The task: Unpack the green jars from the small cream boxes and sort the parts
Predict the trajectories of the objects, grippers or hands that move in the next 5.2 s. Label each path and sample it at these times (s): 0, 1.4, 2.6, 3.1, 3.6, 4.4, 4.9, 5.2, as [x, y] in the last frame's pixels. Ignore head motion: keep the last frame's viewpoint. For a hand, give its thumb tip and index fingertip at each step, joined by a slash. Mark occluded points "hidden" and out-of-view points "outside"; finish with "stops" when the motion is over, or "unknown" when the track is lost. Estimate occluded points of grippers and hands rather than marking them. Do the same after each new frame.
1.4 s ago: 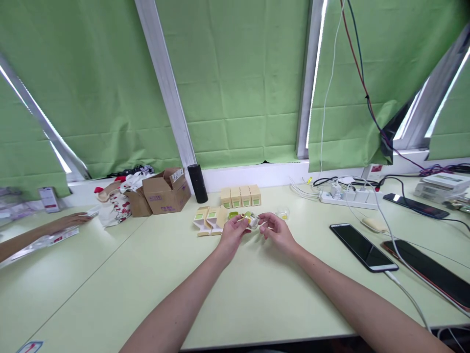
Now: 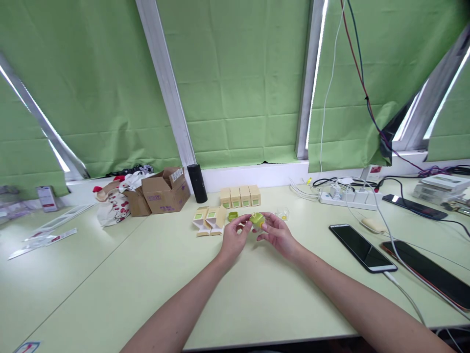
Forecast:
green plastic jar base: [258, 220] [238, 217] [240, 221] [241, 222] [240, 222] [241, 222] [244, 225] [247, 227]
clear plastic jar cover: [259, 227] [260, 219] [280, 211] stops
small white inner jar: hidden [242, 217] [246, 222] [246, 222] [245, 222] [246, 222] [249, 223] [252, 227]
left hand: [253, 222]/[252, 216] [234, 211]/[232, 218] [239, 215]/[236, 221] [239, 215]/[237, 221] [239, 215]/[237, 222] [240, 216]/[238, 222] [244, 223]/[241, 225] [246, 223]/[243, 227]
right hand: [262, 225]/[259, 216] [262, 228]/[260, 212] [289, 216]/[282, 208] [286, 215]/[280, 207] [286, 213]/[280, 206] [285, 204]/[277, 190] [260, 228]/[248, 219] [259, 230]/[248, 223]

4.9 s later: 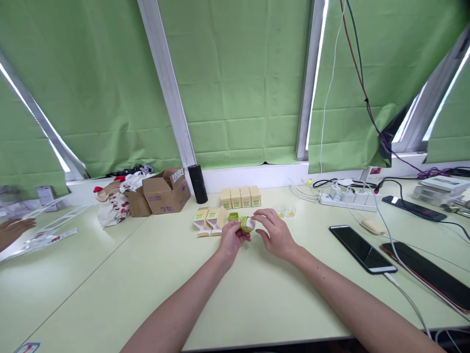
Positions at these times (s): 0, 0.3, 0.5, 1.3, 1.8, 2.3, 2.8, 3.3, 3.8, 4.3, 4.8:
green plastic jar base: [245, 226] [248, 228] [250, 225] [260, 223] [255, 223] [255, 225] [254, 224] [253, 225] [254, 225] [249, 220] [247, 220]
small white inner jar: [250, 224] [253, 228] [256, 224] [259, 223] [261, 223] [258, 226] [258, 225] [259, 223] [269, 212] [273, 210] [273, 206]
left hand: [245, 223]/[242, 226] [248, 224]/[244, 228] [242, 216]/[244, 227] [243, 218]/[241, 224] [252, 223]/[250, 218] [255, 225]/[255, 217] [254, 225]/[256, 217] [257, 232]/[257, 218] [257, 229]/[252, 219] [252, 225]/[246, 215] [250, 223]/[243, 214]
right hand: [261, 229]/[250, 219] [260, 231]/[249, 224] [258, 230]/[253, 220] [265, 218]/[260, 222] [257, 227]/[260, 220] [259, 231]/[255, 220] [259, 229]/[252, 219] [260, 228]/[256, 220] [272, 210]/[265, 212] [277, 206]/[267, 209] [267, 211]/[268, 199]

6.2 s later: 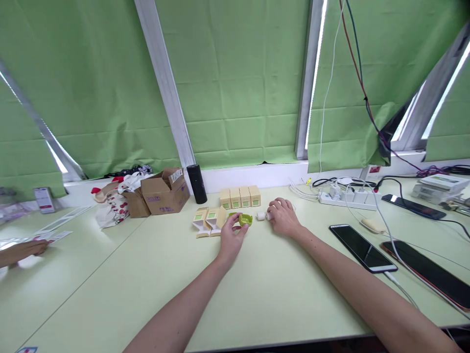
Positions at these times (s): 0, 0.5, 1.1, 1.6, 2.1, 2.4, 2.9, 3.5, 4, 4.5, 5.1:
green plastic jar base: [245, 220] [245, 219] [246, 220] [246, 220] [244, 220] [244, 219] [251, 221] [256, 223] stops
small yellow plastic clip: hidden hidden hidden hidden hidden [236, 223] [248, 223] [262, 224] [255, 223] [253, 228] [252, 227]
left hand: [248, 224]/[242, 215] [248, 224]/[242, 215] [249, 224]/[242, 215] [248, 224]/[242, 215] [247, 224]/[241, 215] [248, 224]/[240, 215] [255, 228]/[246, 219] [256, 226]/[255, 224] [252, 226]/[250, 222] [252, 228]/[251, 219] [251, 228]/[253, 225]
right hand: [273, 219]/[268, 213] [273, 219]/[268, 214] [270, 220]/[263, 207] [265, 218]/[261, 214] [267, 219]/[261, 209] [258, 237]/[255, 234] [254, 233]/[256, 217] stops

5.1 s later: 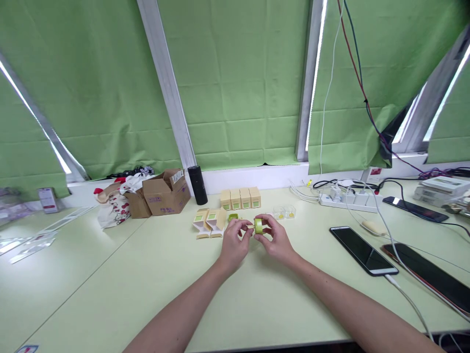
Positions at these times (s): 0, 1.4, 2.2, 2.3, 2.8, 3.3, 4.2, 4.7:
green plastic jar base: [258, 227] [257, 225] [254, 227] [255, 228] [257, 230] [256, 230] [253, 227] [231, 213]
small yellow plastic clip: [252, 228] hidden hidden hidden hidden hidden [254, 228] [256, 219]
left hand: [251, 229]/[252, 226] [252, 230]/[246, 215] [253, 233]/[255, 221] [253, 234]/[256, 222] [254, 234]/[259, 223] [253, 233]/[257, 222] [249, 230]/[252, 219] [233, 218]/[227, 209]
right hand: [257, 234]/[255, 220] [258, 230]/[257, 212] [262, 230]/[254, 225] [263, 228]/[256, 227] [264, 228]/[258, 231] [263, 228]/[259, 232] [259, 229]/[257, 233] [260, 218]/[256, 221]

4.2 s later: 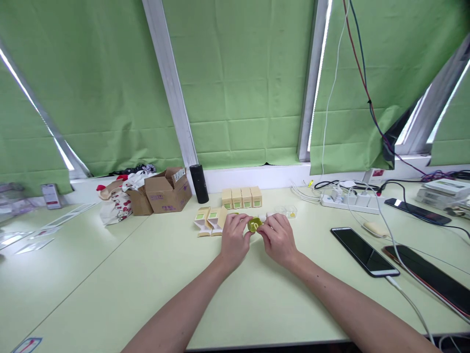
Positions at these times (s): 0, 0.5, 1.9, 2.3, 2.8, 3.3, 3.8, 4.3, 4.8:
green plastic jar base: [254, 226] [233, 212] [232, 212] [233, 212] [238, 212] [243, 206] [243, 215] [245, 215] hidden
small yellow plastic clip: [256, 227] [258, 218] [249, 219] stops
left hand: [250, 228]/[254, 218] [234, 217]/[229, 207] [234, 218]/[228, 207] [236, 212]/[231, 214] [235, 214]/[237, 217] [241, 212]/[244, 213] [242, 218]/[245, 223] [245, 220]/[247, 210] [249, 220]/[249, 218]
right hand: [261, 228]/[258, 232] [261, 217]/[257, 220] [254, 221]/[251, 220] [250, 253]/[249, 255] stops

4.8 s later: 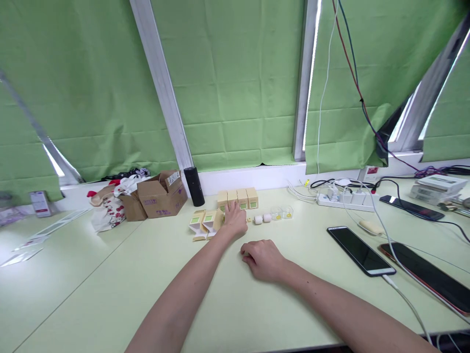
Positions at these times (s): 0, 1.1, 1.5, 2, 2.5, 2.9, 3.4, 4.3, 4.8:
small cream box with green label: [253, 200] [253, 200] [253, 200] [251, 199] [251, 196] [249, 239] [248, 243] stops
left hand: [245, 223]/[245, 221] [232, 244]/[233, 247] [233, 246]/[234, 247] stops
right hand: [249, 258]/[245, 259] [250, 245]/[244, 247] [262, 200]/[257, 196] [257, 203]/[254, 198] [255, 196]/[254, 187] [251, 241]/[249, 225] [273, 237]/[258, 219] [266, 226]/[256, 213] [266, 228]/[256, 212]

